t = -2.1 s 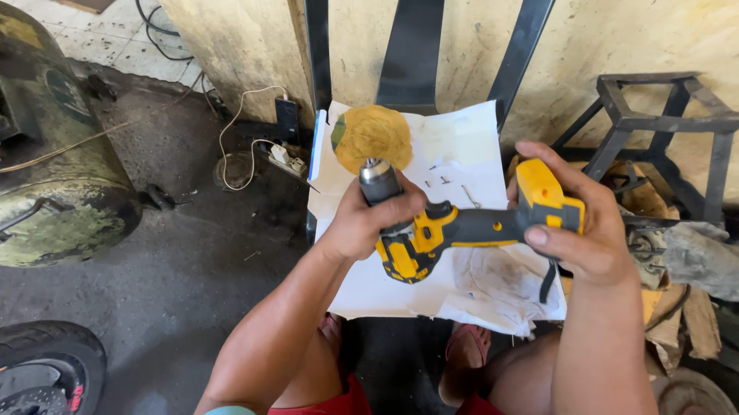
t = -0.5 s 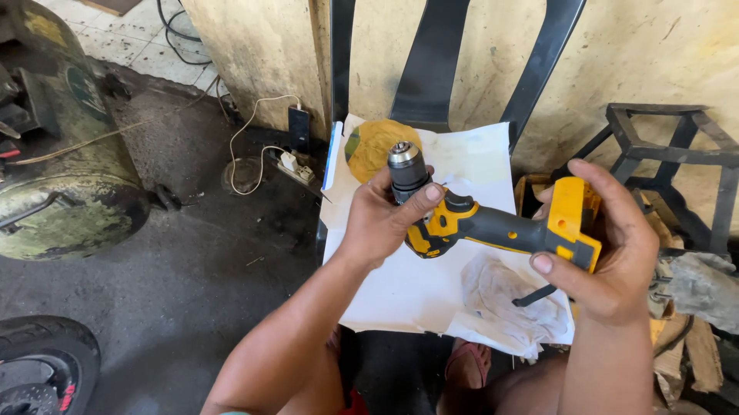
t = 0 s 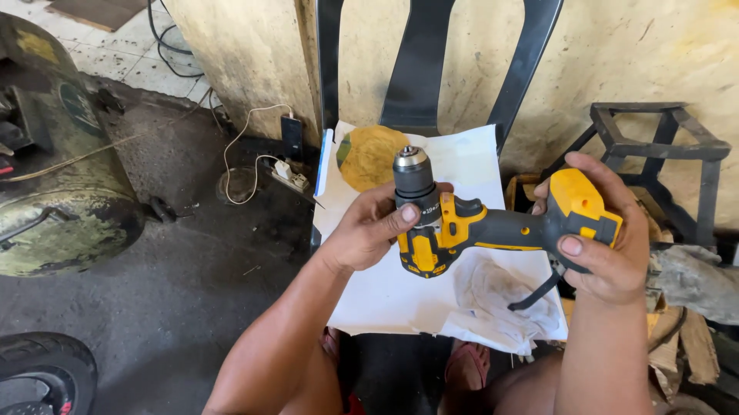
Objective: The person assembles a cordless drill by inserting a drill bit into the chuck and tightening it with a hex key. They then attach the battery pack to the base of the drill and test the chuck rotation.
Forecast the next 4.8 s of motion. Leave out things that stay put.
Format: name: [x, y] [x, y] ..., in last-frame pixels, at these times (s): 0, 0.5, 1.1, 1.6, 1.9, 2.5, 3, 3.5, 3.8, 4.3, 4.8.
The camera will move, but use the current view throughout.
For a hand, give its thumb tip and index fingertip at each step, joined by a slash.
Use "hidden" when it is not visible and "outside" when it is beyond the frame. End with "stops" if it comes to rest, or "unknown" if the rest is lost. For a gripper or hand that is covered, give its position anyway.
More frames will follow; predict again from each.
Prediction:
yellow and black cordless drill: [483, 226] [484, 227] [487, 207] [408, 197] [418, 215] [429, 214] [426, 215] [425, 214] [418, 178] [478, 230] [487, 247]
left hand: [413, 211]/[440, 191] [415, 222]/[438, 188] [431, 231]/[419, 161] [419, 222]/[378, 160] [421, 237]/[400, 179] [427, 222]/[415, 177] [421, 230]/[407, 179] [423, 229]/[405, 178] [414, 193]/[384, 170] [433, 229]/[439, 204] [450, 239]/[459, 223]
right hand: [570, 245]/[571, 158] [567, 248]/[575, 159] [558, 245]/[599, 164] [446, 192]/[430, 174] [441, 187]/[434, 183] [437, 249]/[456, 200] [439, 243]/[436, 184] [447, 241]/[439, 179] [446, 233]/[461, 186] [463, 229]/[480, 201] [480, 231]/[493, 219]

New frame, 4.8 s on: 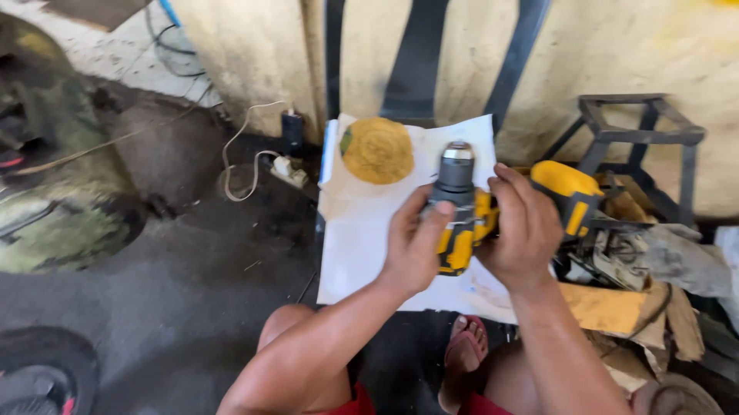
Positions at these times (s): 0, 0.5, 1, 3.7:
yellow and black cordless drill: [485, 213] [475, 209] [599, 235] outside
left hand: [451, 207]/[459, 193] [457, 194]/[448, 188] [406, 180]/[405, 165] outside
right hand: [478, 200]/[489, 187] [469, 207]/[474, 206] [551, 241]/[566, 198] outside

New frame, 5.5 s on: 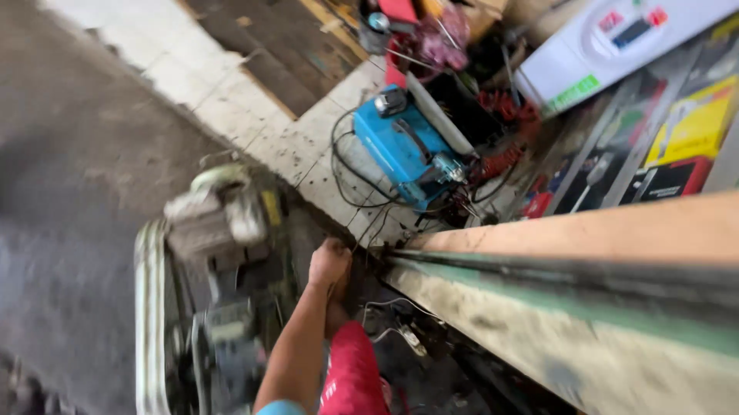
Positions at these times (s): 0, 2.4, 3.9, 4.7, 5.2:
left hand: [347, 253]/[340, 250] outside outside outside outside

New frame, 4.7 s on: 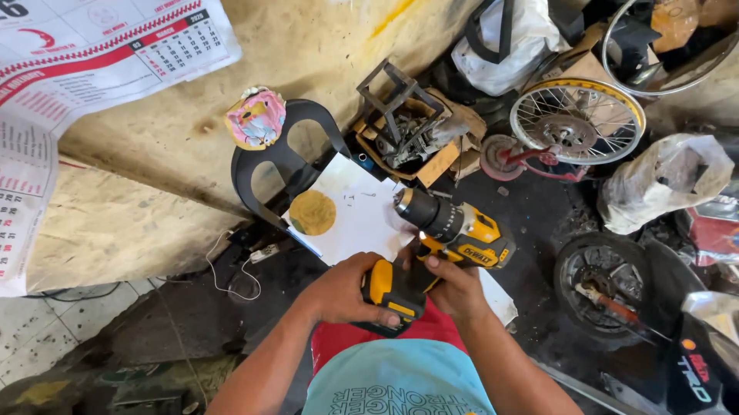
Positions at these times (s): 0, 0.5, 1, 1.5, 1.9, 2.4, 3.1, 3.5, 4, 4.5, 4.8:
yellow and black cordless drill: [441, 248] [445, 196] [433, 182] [395, 248] [361, 219] [341, 192] [443, 240] [438, 221] [430, 198] [464, 234] [447, 231]
black battery pack: [385, 307] [425, 251] [410, 232] [398, 215] [354, 190] [393, 203] [451, 222] [439, 198] [432, 172] [466, 210] [454, 205]
left hand: [401, 326]/[388, 269] [430, 215]/[412, 186] [417, 176]/[415, 157] [363, 244]/[377, 222] [333, 220]/[339, 205] [321, 203]/[324, 194] [449, 243]/[438, 235] [429, 225]/[430, 214] [425, 200]/[417, 195] [457, 240]/[452, 224] [440, 231]/[431, 221]
right hand: [426, 262]/[420, 243] [424, 221]/[425, 202] [434, 193]/[431, 194] [385, 254]/[384, 244] [358, 227]/[364, 222] [343, 181]/[339, 181] [439, 232]/[430, 221] [434, 208]/[423, 196] [434, 188]/[428, 180] [459, 229]/[454, 216] [445, 225]/[439, 215]

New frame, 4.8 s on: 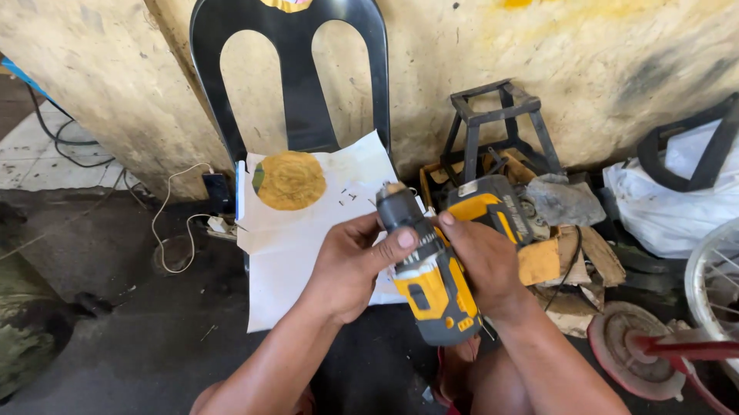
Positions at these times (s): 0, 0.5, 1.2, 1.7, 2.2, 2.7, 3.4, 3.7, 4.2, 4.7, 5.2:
yellow and black cordless drill: [439, 263] [435, 263] [427, 266] [480, 238] [435, 258] [440, 264] [438, 271] [436, 271] [431, 262] [438, 270] [434, 268]
black battery pack: [491, 202] [457, 211] [434, 216] [411, 322] [406, 324] [411, 328] [409, 346] [411, 338] [401, 342] [409, 344] [410, 349]
left hand: [417, 235]/[418, 221] [394, 240]/[415, 227] [392, 237]/[407, 215] [421, 243]/[416, 200] [400, 249]/[399, 243] [402, 277]/[399, 235] [401, 274]/[390, 245] [402, 276]/[387, 239] [400, 261]/[384, 227] [405, 282]/[397, 229] [389, 261]/[384, 218]
right hand: [445, 253]/[441, 212] [426, 275]/[439, 214] [440, 268]/[436, 219] [464, 280]/[430, 229] [422, 301]/[397, 243] [428, 319]/[403, 259] [428, 309]/[411, 263] [426, 303]/[414, 278] [423, 286]/[415, 255] [422, 305]/[408, 271] [424, 297]/[409, 257]

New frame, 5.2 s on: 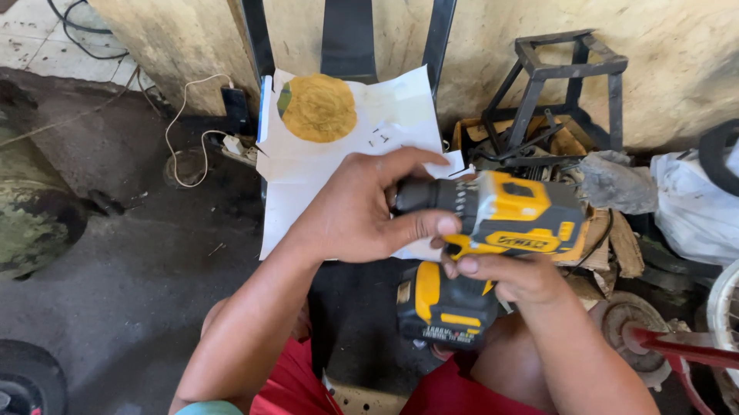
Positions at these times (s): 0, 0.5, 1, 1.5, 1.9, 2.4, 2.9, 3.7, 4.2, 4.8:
yellow and black cordless drill: [491, 233] [597, 198] [697, 225] [565, 195] [466, 185] [450, 156] [336, 145] [357, 153] [351, 159] [366, 162]
black battery pack: [441, 311] [477, 295] [352, 270] [411, 312] [402, 319] [389, 329] stops
left hand: [448, 216]/[446, 165] [471, 303]/[449, 252] [339, 291]/[316, 232] [395, 334]/[398, 297] [383, 346]/[384, 313] [428, 232]/[403, 213] [298, 104]/[345, 115] [289, 110]/[365, 111] [285, 114]/[369, 118] [364, 162]/[376, 138]
right hand: [466, 260]/[457, 215] [595, 214]/[560, 166] [692, 217]/[678, 199] [532, 223]/[529, 213] [464, 221]/[496, 160] [417, 193]/[463, 139] [500, 116]/[459, 84] [441, 154]/[445, 149] [439, 160]/[444, 104] [387, 191]/[402, 133]

